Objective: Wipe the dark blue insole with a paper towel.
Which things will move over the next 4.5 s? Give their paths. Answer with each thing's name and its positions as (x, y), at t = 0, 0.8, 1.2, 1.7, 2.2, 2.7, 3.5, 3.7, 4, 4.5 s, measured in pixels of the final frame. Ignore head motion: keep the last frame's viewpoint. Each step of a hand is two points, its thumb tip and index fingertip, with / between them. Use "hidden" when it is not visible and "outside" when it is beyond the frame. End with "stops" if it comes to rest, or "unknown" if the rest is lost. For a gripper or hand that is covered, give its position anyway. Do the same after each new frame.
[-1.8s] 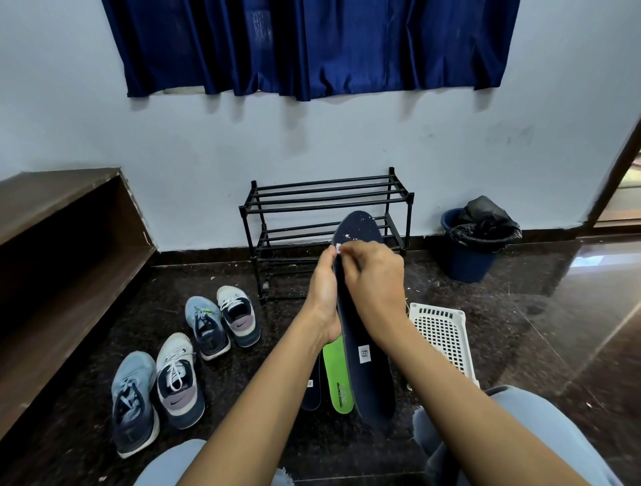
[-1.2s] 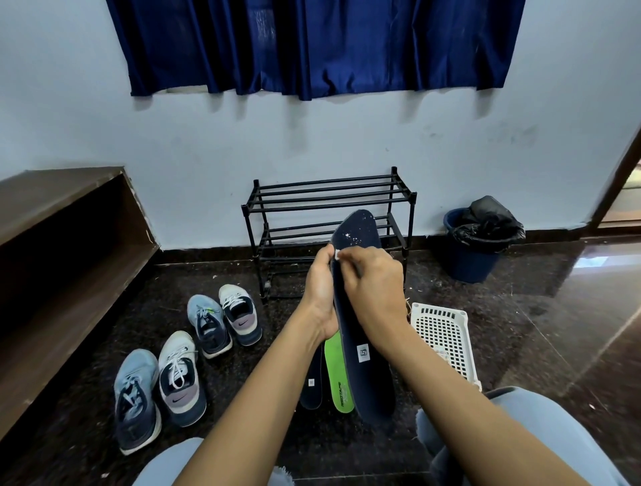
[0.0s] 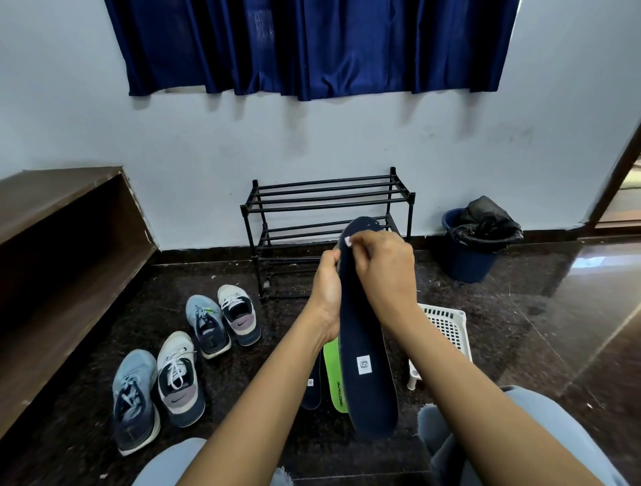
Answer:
dark blue insole: (362, 323) (356, 322) (362, 325) (359, 326) (361, 325) (358, 321) (351, 313) (356, 314) (351, 311) (350, 312)
white paper towel: (349, 241) (339, 253) (348, 243) (345, 245) (352, 243) (356, 241) (342, 259) (360, 241) (346, 259) (344, 263)
left hand: (342, 250)/(372, 264) (334, 243)/(373, 261) (342, 246)/(377, 263) (343, 247)/(375, 262) (345, 246)/(379, 263) (340, 244)/(372, 254) (333, 241)/(365, 250) (341, 239)/(370, 252) (333, 239)/(366, 250) (331, 238)/(366, 251)
right hand: (357, 242)/(352, 239) (347, 257)/(339, 251) (356, 246)/(348, 240) (352, 247)/(344, 242) (360, 246)/(352, 241) (365, 242)/(357, 239) (354, 258)/(345, 255) (370, 239)/(363, 237) (358, 256)/(348, 253) (355, 262)/(347, 260)

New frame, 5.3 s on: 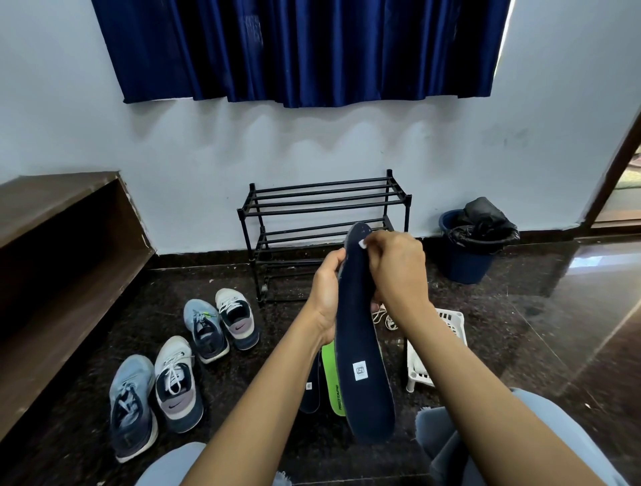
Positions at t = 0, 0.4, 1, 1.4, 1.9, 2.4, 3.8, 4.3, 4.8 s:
white paper towel: (363, 243) (349, 254) (368, 240) (356, 243) (361, 238) (367, 239) (355, 231) (368, 264) (374, 243)
left hand: (348, 250)/(373, 270) (345, 253)/(365, 275) (352, 259)/(380, 283) (348, 259)/(371, 284) (350, 259)/(375, 274) (349, 259)/(375, 283) (340, 248)/(382, 281) (332, 249)/(374, 271) (328, 243)/(375, 263)
right hand: (375, 240)/(367, 239) (361, 253)/(353, 251) (378, 237)/(371, 234) (366, 241)/(360, 238) (371, 236)/(364, 234) (377, 238)/(369, 235) (367, 233)/(358, 231) (370, 262)/(368, 264) (373, 244)/(375, 246)

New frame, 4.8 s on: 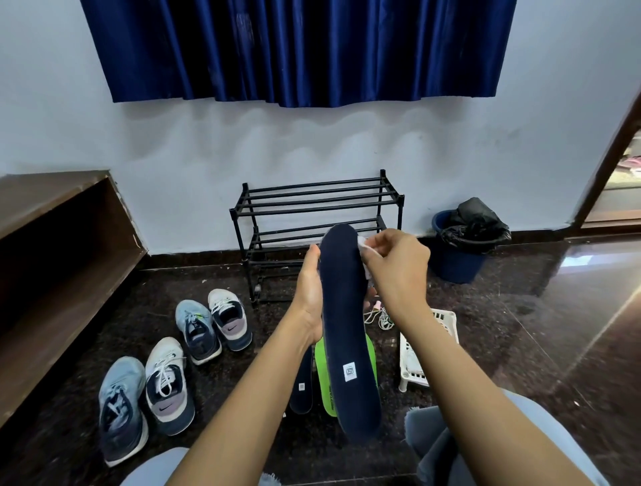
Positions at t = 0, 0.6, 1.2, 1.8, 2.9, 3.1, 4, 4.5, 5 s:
dark blue insole: (345, 330) (344, 329) (297, 295) (258, 371) (265, 387) (265, 386) (261, 381) stops
white paper towel: (365, 243) (321, 237) (349, 227) (324, 308) (334, 346) (341, 343) (424, 291) (465, 261) (482, 226)
left hand: (318, 243)/(365, 264) (319, 240)/(369, 270) (271, 232)/(297, 245) (249, 320)/(249, 331) (263, 351)/(250, 341) (272, 351)/(253, 336) (385, 294)/(374, 285) (438, 268)/(431, 259) (455, 257)/(450, 251)
right hand: (364, 244)/(365, 247) (317, 229)/(318, 225) (349, 231)/(348, 221) (327, 314)/(321, 310) (335, 348)/(332, 342) (343, 344)/(340, 338) (422, 297)/(421, 291) (463, 267)/(465, 260) (488, 224)/(491, 221)

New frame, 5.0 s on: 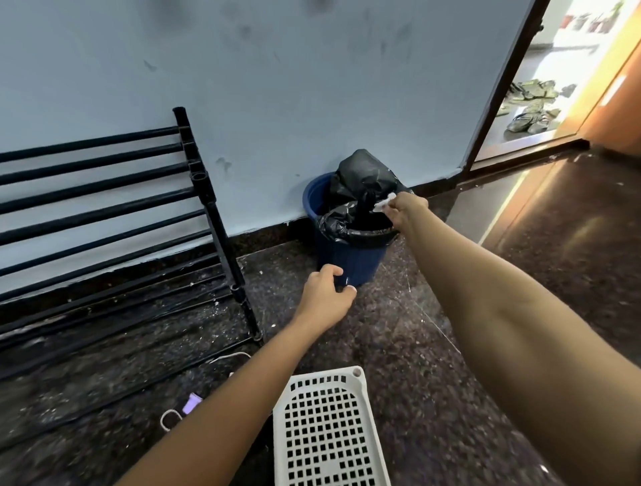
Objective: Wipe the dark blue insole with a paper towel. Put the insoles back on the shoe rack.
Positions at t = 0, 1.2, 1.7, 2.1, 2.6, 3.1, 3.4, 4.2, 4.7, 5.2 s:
green insole: outside outside outside outside (70, 318) (104, 281) (114, 275) (110, 278) stops
green insole: outside outside outside outside (140, 285) (182, 255) (170, 262) stops
left hand: (350, 284)/(340, 268) outside outside outside (50, 353)/(35, 351) (86, 300)/(70, 295) (97, 289)/(80, 292) outside outside outside
right hand: (391, 199)/(397, 193) outside outside outside (176, 318)/(170, 322) (208, 275)/(213, 268) (198, 283)/(204, 285) outside outside outside

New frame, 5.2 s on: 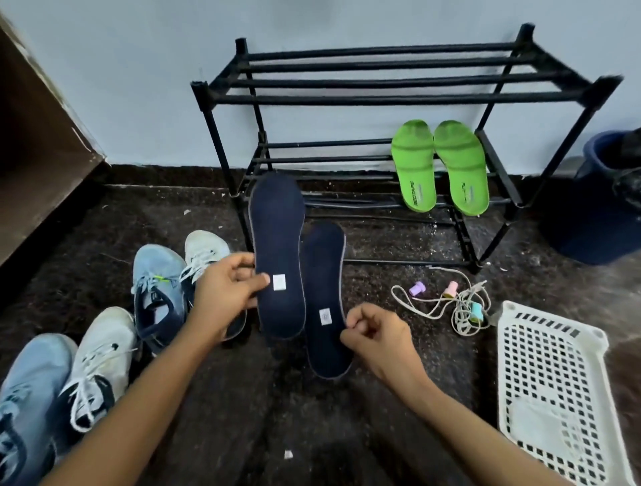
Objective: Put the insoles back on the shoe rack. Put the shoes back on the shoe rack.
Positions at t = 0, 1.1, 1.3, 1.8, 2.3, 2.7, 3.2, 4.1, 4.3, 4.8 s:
dark blue insole: (277, 255) (290, 169) (292, 154) (285, 169) (279, 169) stops
dark blue insole: (324, 299) (340, 170) (339, 170) (332, 169) (327, 170) stops
white and navy sneaker: (95, 381) (95, 381) (95, 381) (95, 381) (95, 381) (95, 381) (103, 391) outside outside outside
white and navy sneaker: (208, 271) (208, 271) (208, 271) (208, 271) (208, 271) (208, 271) (197, 287) (82, 156) (56, 22) outside
left hand: (267, 277)/(267, 264) (276, 174)/(281, 165) (276, 170)/(279, 158) (275, 178)/(267, 179) (238, 206)/(228, 201) (161, 338)/(154, 321) (118, 440)/(98, 416) outside outside outside
right hand: (343, 336)/(348, 333) (354, 197)/(355, 197) (354, 196)/(355, 198) (346, 197)/(348, 199) (304, 213)/(300, 215) (225, 304)/(225, 294) (206, 327)/(204, 302) (49, 183)/(55, 160) outside outside

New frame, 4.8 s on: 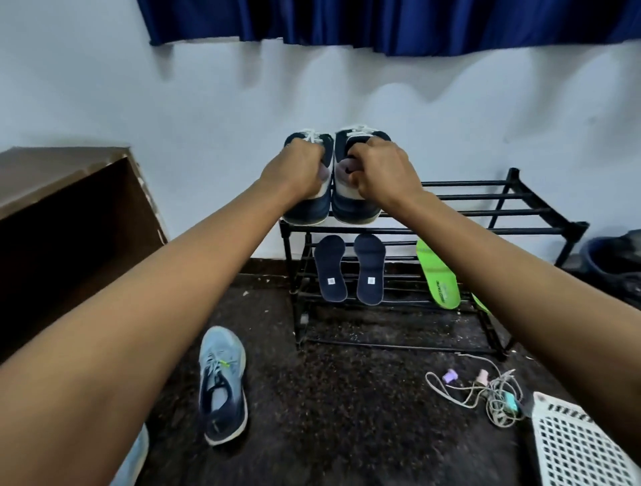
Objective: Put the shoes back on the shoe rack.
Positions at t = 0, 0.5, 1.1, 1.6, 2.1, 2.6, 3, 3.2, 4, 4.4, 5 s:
white and navy sneaker: (306, 175) (329, 193) stops
white and navy sneaker: (359, 172) (369, 193) stops
light blue sneaker: (132, 459) (132, 459) (132, 459) (132, 459) outside (156, 349) (190, 197) (251, 125) (445, 162) (450, 184) (449, 183)
light blue sneaker with green tag: (222, 385) (222, 385) (222, 385) (217, 383) (220, 402) (215, 327) (246, 190) (309, 124) (506, 167) (505, 188) (511, 187)
left hand: (320, 169)/(316, 164) (335, 185)/(333, 181) (262, 261)/(259, 232) (161, 464)/(145, 438) outside (152, 405)/(138, 396) (192, 221)/(182, 192) (250, 134)/(246, 108) (489, 172)/(483, 150) (483, 197)/(481, 178) (485, 224)/(478, 181)
right hand: (356, 171)/(355, 158) (359, 183)/(363, 181) (293, 281)/(283, 257) (227, 431)/(217, 405) (232, 464)/(228, 433) (204, 377)/(205, 359) (229, 216)/(221, 193) (297, 128)/(285, 107) (527, 175)/(517, 157) (528, 195)/(521, 177) (532, 216)/(543, 174)

